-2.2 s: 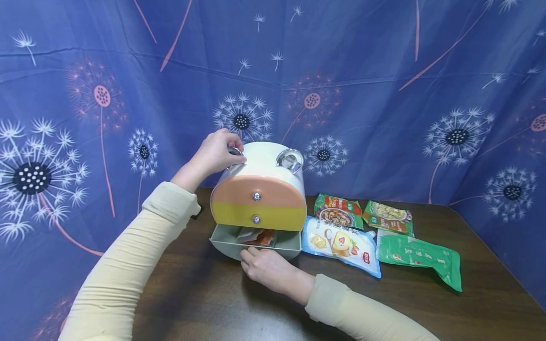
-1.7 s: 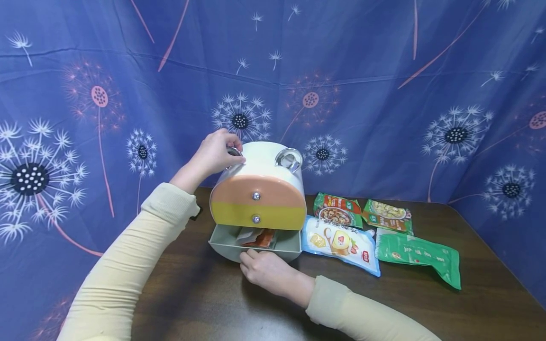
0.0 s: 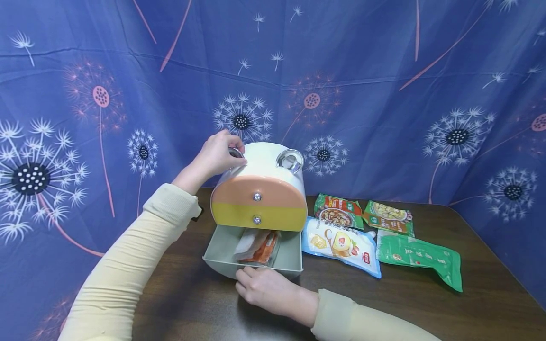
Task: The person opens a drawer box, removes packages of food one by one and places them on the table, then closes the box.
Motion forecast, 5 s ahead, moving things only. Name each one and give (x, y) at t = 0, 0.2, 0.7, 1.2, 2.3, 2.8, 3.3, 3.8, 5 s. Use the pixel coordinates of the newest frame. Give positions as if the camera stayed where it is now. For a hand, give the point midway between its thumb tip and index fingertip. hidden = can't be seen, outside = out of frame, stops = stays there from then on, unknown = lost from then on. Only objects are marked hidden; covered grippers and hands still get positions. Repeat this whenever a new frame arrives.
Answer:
clear packet of red food: (258, 247) (258, 247) (258, 247) (258, 247) (258, 247) (245, 246) (247, 245) (246, 246) (245, 241)
right hand: (249, 287) (249, 290) (248, 293) (245, 288) (253, 266) (252, 266) (252, 265) (253, 266) (251, 253)

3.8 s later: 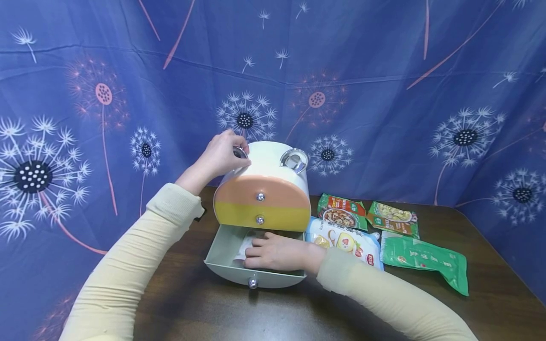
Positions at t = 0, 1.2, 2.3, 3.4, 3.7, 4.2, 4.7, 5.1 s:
clear packet of red food: (250, 249) (248, 245) (242, 260) (236, 268) (236, 270) (245, 265) (262, 254) (279, 246)
right hand: (256, 267) (254, 254) (249, 261) (247, 267) (247, 269) (257, 266) (276, 258) (292, 252)

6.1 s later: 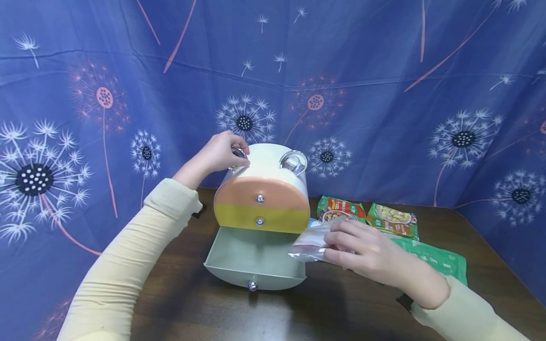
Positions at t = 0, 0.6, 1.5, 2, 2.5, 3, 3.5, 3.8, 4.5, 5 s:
clear packet of red food: (316, 241) (328, 257) (331, 268) (327, 273) (325, 281) (326, 286) (326, 291) (326, 293) (323, 293) (326, 300)
right hand: (333, 256) (342, 270) (344, 284) (343, 287) (337, 301) (336, 307) (339, 308) (340, 311) (345, 319) (345, 320)

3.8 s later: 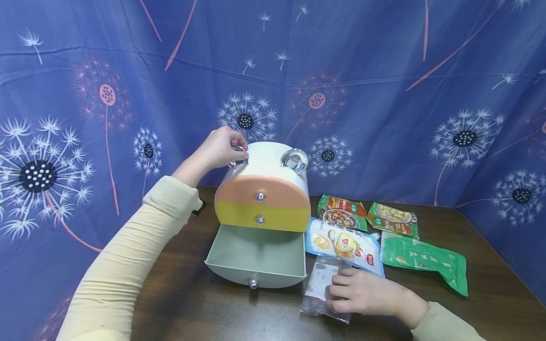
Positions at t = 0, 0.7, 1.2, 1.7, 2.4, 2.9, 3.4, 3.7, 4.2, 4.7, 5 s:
right hand: (340, 308) (345, 317) (345, 317) (337, 313) (317, 299) (296, 293) (274, 291) (265, 293) (259, 305) (257, 305) (252, 312)

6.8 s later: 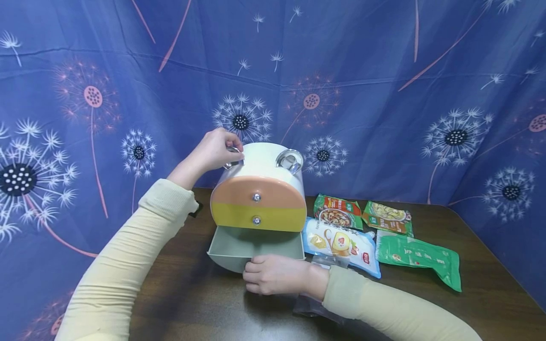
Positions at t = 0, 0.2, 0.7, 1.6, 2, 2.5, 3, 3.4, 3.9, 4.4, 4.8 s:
green drawer with silver knob: (255, 252) (255, 251) (256, 249) (256, 245) (256, 242) (256, 240) (257, 239) stops
right hand: (257, 286) (258, 285) (257, 281) (257, 268) (256, 262) (256, 260) (255, 257) (256, 254) (256, 251) stops

